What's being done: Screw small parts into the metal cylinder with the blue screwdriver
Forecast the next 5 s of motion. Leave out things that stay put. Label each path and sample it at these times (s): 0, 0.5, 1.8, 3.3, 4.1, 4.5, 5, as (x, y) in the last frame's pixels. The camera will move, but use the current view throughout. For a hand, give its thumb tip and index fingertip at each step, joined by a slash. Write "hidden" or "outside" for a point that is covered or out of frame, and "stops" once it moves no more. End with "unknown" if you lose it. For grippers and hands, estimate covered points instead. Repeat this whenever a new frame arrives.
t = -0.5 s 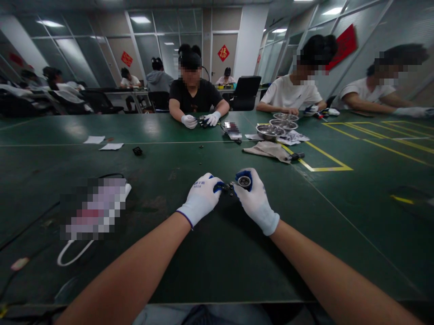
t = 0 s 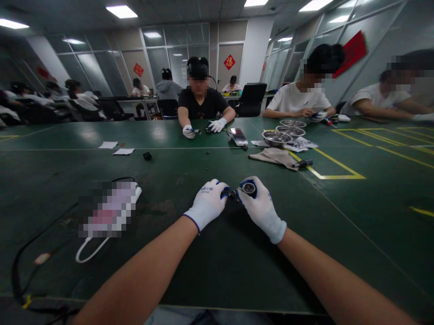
metal cylinder with shaft: (249, 188) (246, 190) (245, 187) (242, 207) (242, 203) stops
left hand: (226, 195)/(228, 190) (226, 195)/(227, 190) (218, 193)/(220, 189) (237, 205)/(239, 208) (237, 204)/(239, 207) (239, 203)/(241, 204) (238, 204)/(239, 202)
right hand: (238, 189)/(242, 187) (236, 190)/(239, 188) (235, 188)/(237, 185) (231, 205)/(232, 206) (233, 205)/(233, 205) stops

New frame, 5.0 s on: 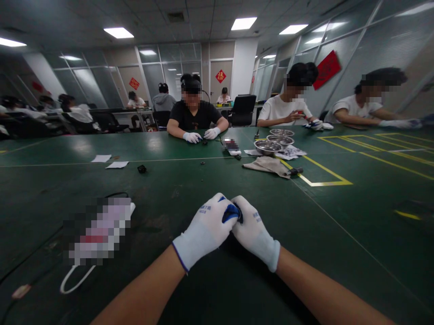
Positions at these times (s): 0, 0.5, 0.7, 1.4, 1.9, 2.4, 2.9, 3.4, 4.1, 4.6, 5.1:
metal cylinder with shaft: (238, 213) (242, 205) (244, 204) (244, 208) (238, 211) (237, 214) (233, 212) (232, 210) (240, 207) (199, 192) (191, 193)
left hand: (234, 216)/(235, 215) (221, 200)/(223, 201) (224, 203)/(226, 203) (221, 203)/(226, 199) (231, 213)/(233, 215) (231, 212)/(232, 218) (231, 207)/(232, 213) (230, 210)/(225, 203) (240, 219)/(237, 201) (192, 195)/(195, 184) (180, 195)/(184, 179)
right hand: (228, 215)/(228, 214) (227, 202)/(227, 206) (227, 201)/(228, 208) (227, 208)/(228, 207) (227, 214)/(230, 212) (227, 215)/(227, 213) (226, 211)/(225, 209) (225, 215)/(225, 207) (226, 211)/(240, 179) (231, 205)/(236, 178) (232, 202)/(234, 181)

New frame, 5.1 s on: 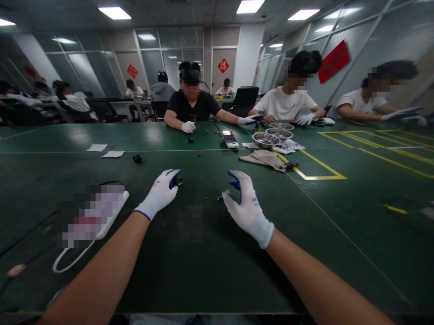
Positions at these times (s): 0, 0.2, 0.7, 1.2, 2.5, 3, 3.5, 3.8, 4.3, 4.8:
metal cylinder with shaft: (180, 181) (181, 178) (196, 167) (196, 167) (196, 167) (196, 167) (196, 167) hidden hidden hidden
black plastic housing: (290, 166) (290, 166) (290, 166) (290, 166) (290, 166) (290, 166) (299, 164) (296, 162) (267, 165) (265, 168)
left hand: (175, 185)/(179, 170) (173, 183)/(173, 168) (180, 185)/(182, 179) (183, 182)/(185, 176) (204, 165)/(206, 165) (211, 193)/(215, 192) (209, 189)/(214, 185) (197, 174)/(194, 167) (205, 145)/(200, 144) (223, 166)/(223, 166)
right hand: (224, 193)/(228, 172) (225, 192)/(228, 172) (222, 194)/(224, 175) (218, 196)/(219, 178) (248, 177)/(249, 172) unknown

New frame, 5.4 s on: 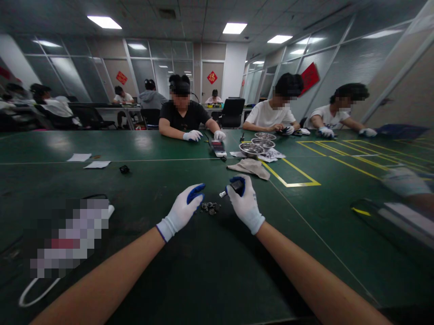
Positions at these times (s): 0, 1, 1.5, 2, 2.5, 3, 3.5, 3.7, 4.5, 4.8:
metal cylinder with shaft: (231, 190) (217, 192) (212, 195) (220, 194) (223, 194) (223, 194) (222, 195) (222, 195) (222, 196) (225, 193)
black plastic housing: (237, 186) (224, 189) (213, 193) (200, 197) (190, 192) (206, 167) stops
small silver sleeve: (222, 194) (199, 194) hidden hidden hidden hidden (183, 193) (186, 190) (221, 163) hidden
left hand: (204, 195)/(204, 184) (199, 188)/(197, 202) (197, 191)/(202, 186) (205, 200)/(206, 193) (181, 190)/(185, 184) (182, 193)/(184, 183) (184, 195)/(188, 182) (182, 195)/(182, 191) (189, 199)/(190, 190) (194, 205)/(195, 193)
right hand: (228, 185)/(232, 179) (218, 185)/(225, 184) (209, 195)/(211, 190) (220, 188)/(223, 186) (229, 185)/(232, 185) (229, 187)/(230, 185) (228, 186)/(229, 185) (229, 186)/(229, 186) (228, 187)/(228, 186) (231, 184)/(231, 184)

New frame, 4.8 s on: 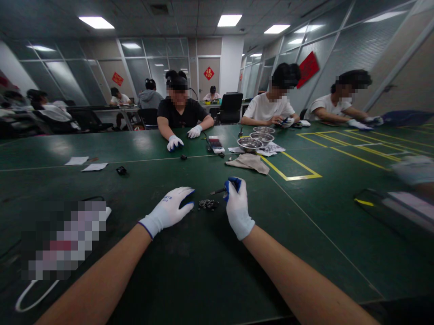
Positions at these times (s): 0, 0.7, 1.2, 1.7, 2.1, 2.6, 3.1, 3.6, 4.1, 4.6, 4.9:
metal cylinder with shaft: (222, 190) (226, 188) (226, 188) (214, 189) (210, 189) (194, 181) stops
left hand: (192, 204)/(193, 191) (205, 208)/(209, 203) (205, 206)/(208, 203) (204, 204)/(206, 203) (199, 202)/(202, 200) (191, 192)/(191, 191) stops
right hand: (228, 181)/(229, 180) (234, 178)/(234, 179) (233, 179)/(233, 178) (206, 190)/(208, 182) (200, 192)/(204, 183) (203, 211)/(203, 206) (217, 199)/(216, 198) (208, 203)/(204, 202) (218, 194)/(216, 190) (214, 197)/(213, 191) (214, 194)/(212, 189)

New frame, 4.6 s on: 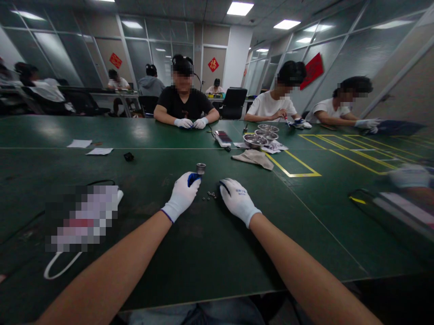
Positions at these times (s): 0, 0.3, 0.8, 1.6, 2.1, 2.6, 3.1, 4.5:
metal cylinder with shaft: (201, 169) (201, 169) (197, 169) (199, 171) (200, 170) (201, 171) (211, 177) (218, 190)
left hand: (199, 179)/(199, 181) (199, 180)/(198, 181) (197, 180)/(197, 181) (200, 181)/(198, 181) (200, 181)/(198, 182) (201, 182)/(199, 182) (205, 188)/(204, 186) (213, 192)/(214, 190)
right hand: (220, 187)/(218, 182) (219, 185)/(216, 180) (263, 178)/(259, 174) (260, 176)/(259, 169) (254, 170)/(261, 163) (289, 171)/(291, 169) (209, 186)/(212, 170) (208, 191)/(211, 187)

